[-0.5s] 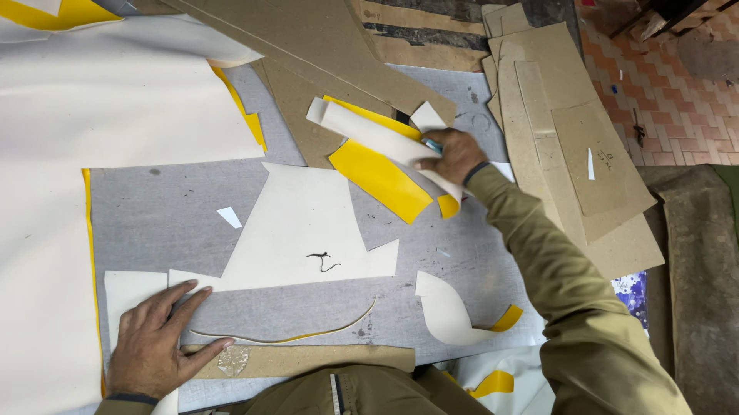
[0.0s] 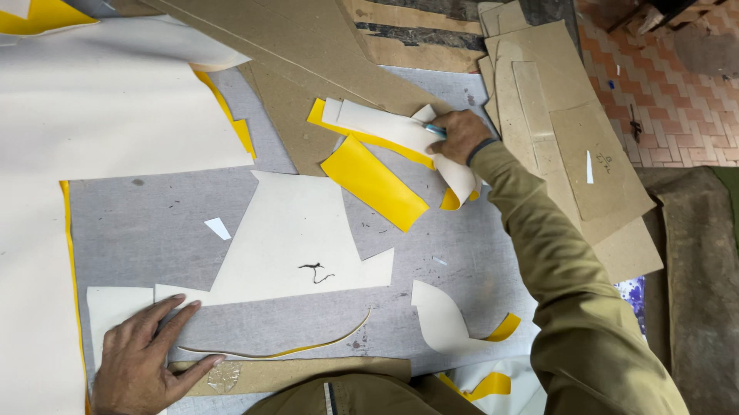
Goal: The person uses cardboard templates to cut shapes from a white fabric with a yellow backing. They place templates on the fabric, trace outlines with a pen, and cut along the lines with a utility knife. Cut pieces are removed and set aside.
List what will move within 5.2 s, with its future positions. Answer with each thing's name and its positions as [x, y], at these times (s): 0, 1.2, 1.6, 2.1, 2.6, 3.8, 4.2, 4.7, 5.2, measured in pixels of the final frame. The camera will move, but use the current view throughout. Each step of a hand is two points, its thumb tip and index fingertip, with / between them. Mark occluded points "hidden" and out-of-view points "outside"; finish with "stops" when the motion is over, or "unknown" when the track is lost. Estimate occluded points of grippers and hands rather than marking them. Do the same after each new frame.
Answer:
blue utility knife: [436, 130] [358, 207] [333, 269] [425, 320] [368, 272] [384, 243] [385, 265] [386, 296] [442, 246]
white fabric panel with black squiggle: [294, 244] [294, 244] [281, 249] [340, 294] [327, 297] [339, 276] [338, 265] [338, 265] [328, 279]
long tapered white fabric strip: [115, 314] [125, 360] [107, 353] [172, 247] stops
curled white and yellow fabric band: [398, 134] [437, 108] stops
left hand: [217, 362]/[191, 312] [127, 363]/[88, 339] [90, 325]/[88, 310] [329, 330]/[287, 283] [297, 321]/[255, 251] [306, 300]/[264, 232] [309, 358]/[265, 279] [311, 362]/[279, 275] [315, 366]/[289, 254]
right hand: [424, 150]/[430, 118] [341, 218]/[358, 195] [324, 252]/[336, 235] [395, 310]/[408, 299] [382, 276]/[372, 251] [364, 246]/[377, 227] [330, 317]/[303, 314] [357, 321]/[334, 304] [358, 286]/[353, 251]

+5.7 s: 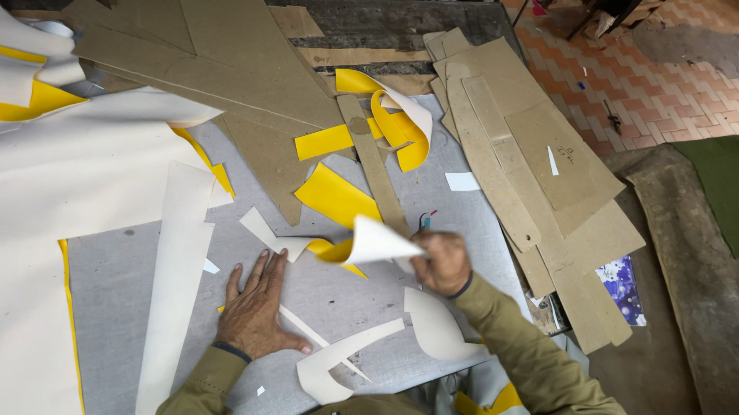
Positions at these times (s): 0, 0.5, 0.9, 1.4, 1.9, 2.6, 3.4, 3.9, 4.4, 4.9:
white fabric panel with black squiggle: [372, 243] [499, 24] [454, 4] [388, 60] [388, 60] [318, 54] outside hidden hidden hidden
long tapered white fabric strip: [177, 277] [177, 277] [177, 277] [177, 277] [177, 277] [177, 277] [177, 277] [155, 257] [184, 244] [198, 244]
wide yellow fabric piece: [337, 197] [337, 197] [337, 197] [333, 199] [408, 38] [350, 22] outside hidden hidden hidden
thin fabric trimming: [309, 332] [309, 332] [309, 332] [309, 332] [309, 332] [309, 332] [309, 332] [309, 332] [332, 335] [333, 347]
twisted white offcut with yellow tip: [291, 246] [291, 246] [291, 246] [291, 246] [291, 246] [291, 246] [291, 246] [291, 246] [268, 337] hidden
L-shaped white fabric offcut: [341, 352] [341, 352] [341, 352] [341, 352] [341, 352] [341, 352] [330, 328] [324, 314] [335, 326] [442, 401]
left hand: [310, 360]/[283, 252] [318, 313]/[282, 249] [312, 296]/[284, 250] [294, 287]/[290, 262] [292, 287]/[285, 257] [295, 271]/[253, 226] outside [169, 384]/[121, 364] [199, 363]/[169, 337] [226, 346]/[193, 319]
right hand: [403, 250]/[411, 243] [535, 9]/outside outside [341, 195]/[350, 180] [402, 42]/[416, 36] [352, 82]/[347, 52] [293, 317]/[290, 290] [353, 300]/[333, 292] [329, 331]/[312, 319] outside

